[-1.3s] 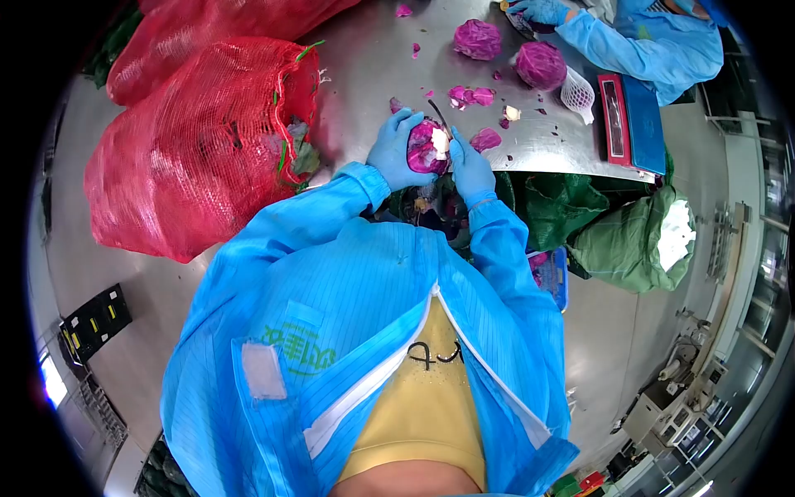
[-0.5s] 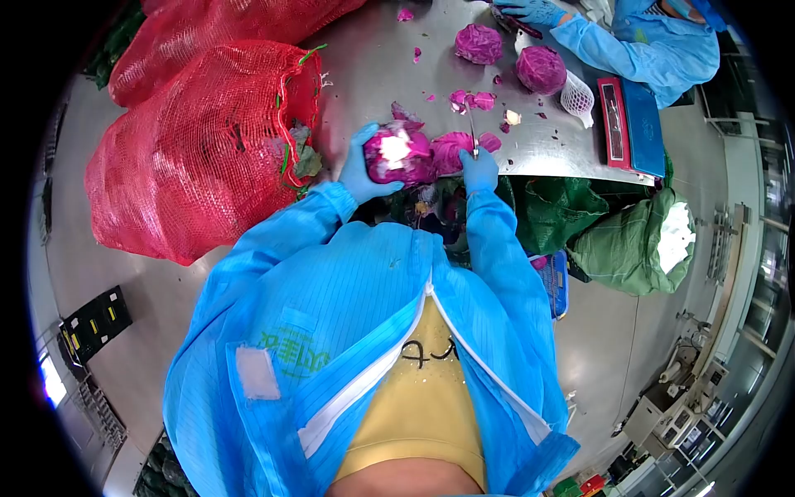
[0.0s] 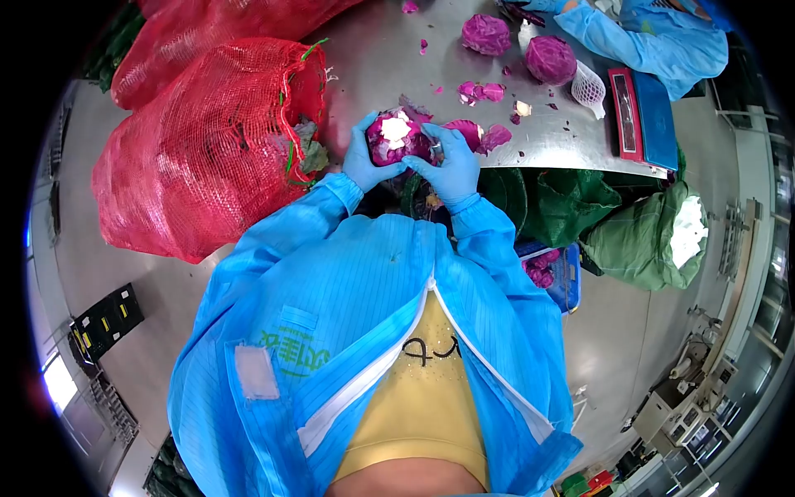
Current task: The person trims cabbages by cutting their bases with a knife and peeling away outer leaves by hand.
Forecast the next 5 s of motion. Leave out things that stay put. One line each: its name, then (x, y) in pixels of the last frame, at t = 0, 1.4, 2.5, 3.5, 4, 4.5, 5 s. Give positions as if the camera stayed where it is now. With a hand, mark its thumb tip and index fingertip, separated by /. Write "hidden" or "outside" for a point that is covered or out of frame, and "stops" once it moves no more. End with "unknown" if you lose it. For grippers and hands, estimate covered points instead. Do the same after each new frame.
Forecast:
purple cabbage: (397, 139) (404, 139) (400, 135) (368, 139) (401, 149) (424, 163) (423, 153)
curved knife: (430, 140) (442, 120) (443, 114) (413, 134) (480, 146) (493, 163) (451, 149)
purple cabbage leaf: (463, 133) (463, 133) (463, 133) (428, 134) (466, 147) (528, 185) hidden
right hand: (412, 155)/(430, 127) (432, 136)/(440, 131) (430, 130)/(438, 127) (396, 164)/(415, 129) (464, 168)/(473, 156) (482, 176)/(501, 162) (455, 167)/(461, 149)

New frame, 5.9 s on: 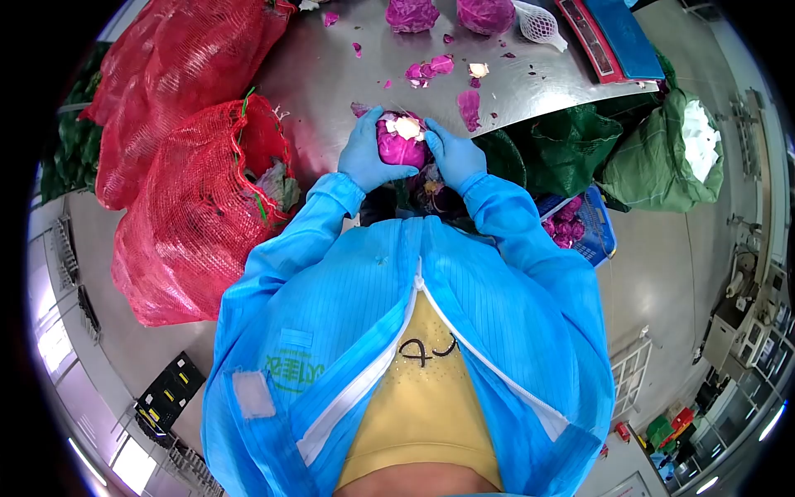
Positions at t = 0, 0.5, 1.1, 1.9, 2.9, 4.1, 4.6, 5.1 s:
purple cabbage: (401, 139) (411, 137) (411, 143) (389, 165) (392, 168) (387, 169) (372, 166) (367, 165)
curved knife: (421, 124) (424, 118) (428, 106) (459, 116) (422, 131) (408, 124) (439, 139) (388, 134)
left hand: (412, 171)/(378, 110) (421, 166)/(386, 105) (422, 171)/(386, 111) (398, 203)/(362, 138) (395, 202)/(372, 135) (394, 203)/(363, 142) (382, 198)/(344, 140) (377, 200)/(342, 141)
right hand: (426, 137)/(430, 124) (437, 131)/(438, 123) (436, 117)/(435, 125) (434, 128)/(450, 129) (411, 144)/(421, 130) (407, 136)/(415, 125) (429, 145)/(441, 130) (392, 161)/(386, 136)

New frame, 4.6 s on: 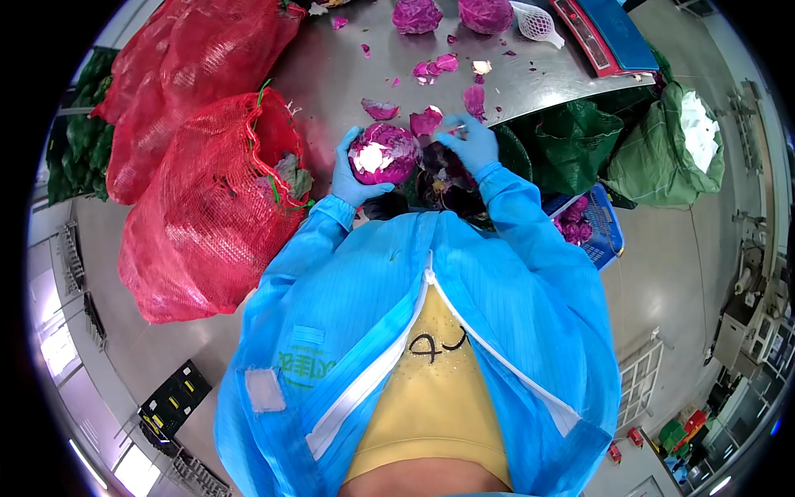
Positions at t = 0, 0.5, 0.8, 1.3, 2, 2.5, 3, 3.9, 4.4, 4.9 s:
purple cabbage: (383, 155) (378, 156) (378, 155) (376, 152) (378, 150) (379, 150) (379, 147) (378, 155) (397, 141) (394, 141)
curved knife: (447, 130) (398, 125) (399, 127) (403, 126) (407, 122) (409, 128) (415, 135) (481, 110) (440, 110) (413, 99)
large purple cabbage leaf: hidden hidden hidden hidden hidden hidden hidden (453, 114) (464, 96) (464, 96)
left hand: (393, 187)/(355, 131) (388, 190)/(354, 133) (386, 190)/(356, 131) (386, 186)/(354, 129) (388, 182)/(354, 127) (391, 182)/(357, 127) (392, 175)/(357, 124) (393, 189)/(344, 133) (401, 172)/(385, 126) (401, 170)/(383, 131)
right hand: (438, 136)/(449, 123) (402, 150)/(396, 127) (402, 154)/(395, 133) (400, 148)/(395, 124) (398, 142)/(398, 120) (404, 151)/(405, 137) (405, 156)/(408, 118) (464, 113)/(480, 98) (423, 127)/(428, 129) (411, 121)/(416, 116)

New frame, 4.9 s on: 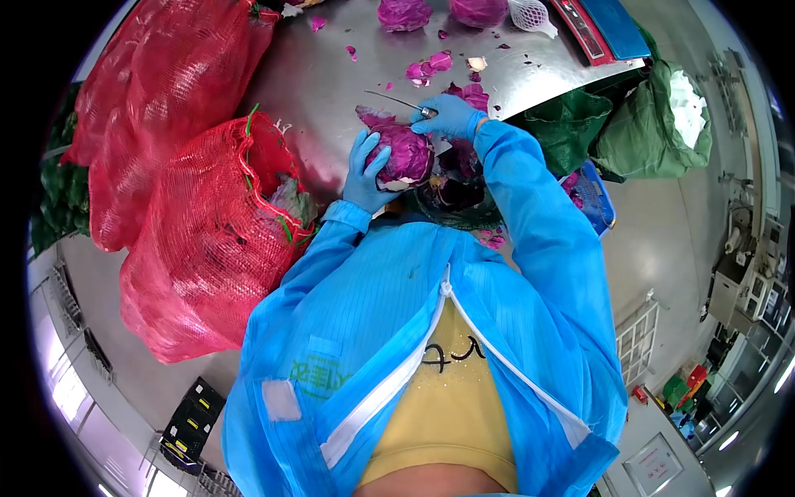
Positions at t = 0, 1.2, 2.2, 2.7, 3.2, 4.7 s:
purple cabbage: (400, 157) (400, 155) (392, 161) (387, 158) (374, 154) (369, 149)
curved knife: (411, 106) (394, 99) (436, 121) (405, 133) (380, 120) (387, 121)
left hand: (407, 183)/(390, 150) (406, 181)/(385, 152) (403, 187)/(379, 164) (401, 186)/(367, 155) (395, 182)/(349, 146) (390, 176)/(338, 135)
right hand: (413, 131)/(415, 123) (398, 115)/(402, 103) (427, 130)/(433, 123) (413, 151)/(407, 129) (395, 150)/(389, 130) (385, 152)/(377, 127)

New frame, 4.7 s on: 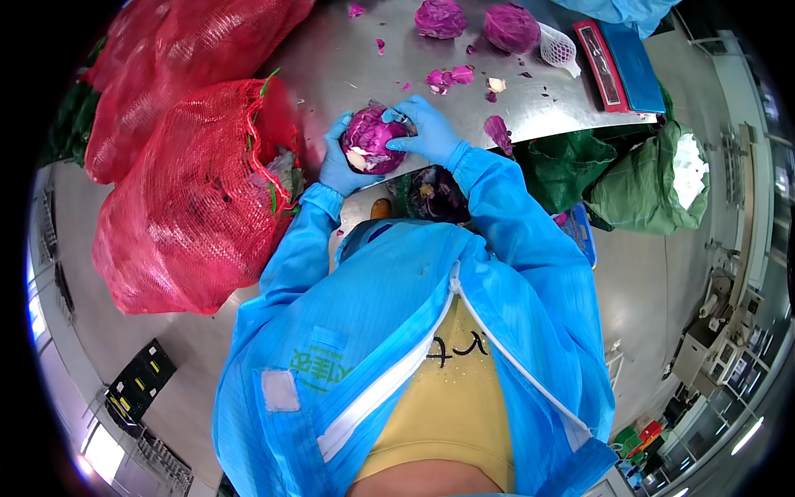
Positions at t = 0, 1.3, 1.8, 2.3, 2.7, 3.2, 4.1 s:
purple cabbage: (374, 140) (382, 124) (372, 130) (361, 131) (351, 162) (378, 155) (386, 150)
curved knife: (399, 117) (433, 120) (425, 112) (395, 98) (408, 112) (410, 135) (436, 129)
left hand: (387, 173)/(348, 120) (393, 155)/(352, 106) (383, 163)/(342, 114) (365, 167)/(314, 134) (325, 152)/(344, 158) (393, 165)/(350, 125) (401, 158)/(358, 127)
right hand: (389, 146)/(387, 120) (410, 138)/(426, 106) (417, 139)/(421, 121) (382, 121)/(384, 112) (387, 139)/(387, 129) (393, 155)/(401, 128) (430, 131)/(438, 129)

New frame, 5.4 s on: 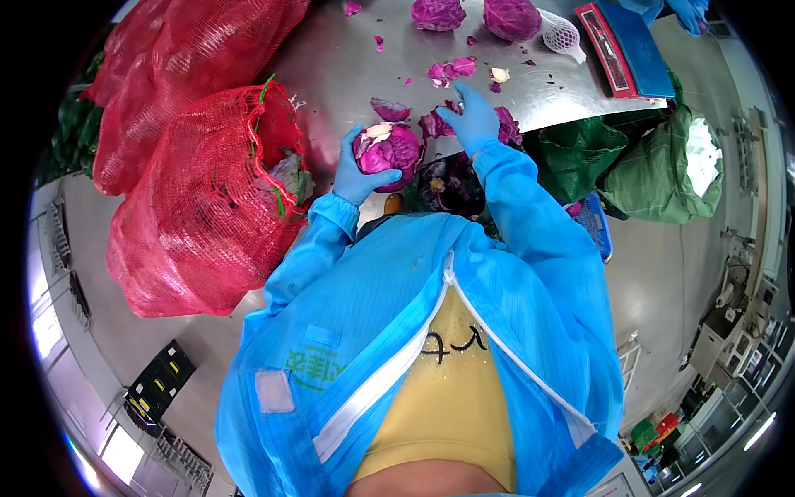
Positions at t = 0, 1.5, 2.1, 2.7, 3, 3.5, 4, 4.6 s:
purple cabbage: (388, 157) (391, 145) (374, 145) (377, 143) (380, 141) (386, 137) (388, 141) (368, 169)
curved knife: (453, 102) (427, 133) (414, 129) (387, 133) (386, 126) (394, 116) (417, 107) (464, 108)
left hand: (400, 175)/(360, 128) (409, 180)/(362, 125) (394, 176)/(338, 129) (397, 174)/(342, 122) (400, 170)/(345, 117) (404, 165)/(353, 114) (405, 170)/(352, 121) (390, 201)/(336, 153)
right hand: (441, 107)/(451, 90) (413, 139)/(418, 123) (399, 139)/(399, 119) (400, 142)/(399, 116) (400, 139)/(400, 114) (403, 132)/(406, 109) (415, 109)/(414, 115) (442, 121)/(459, 110)

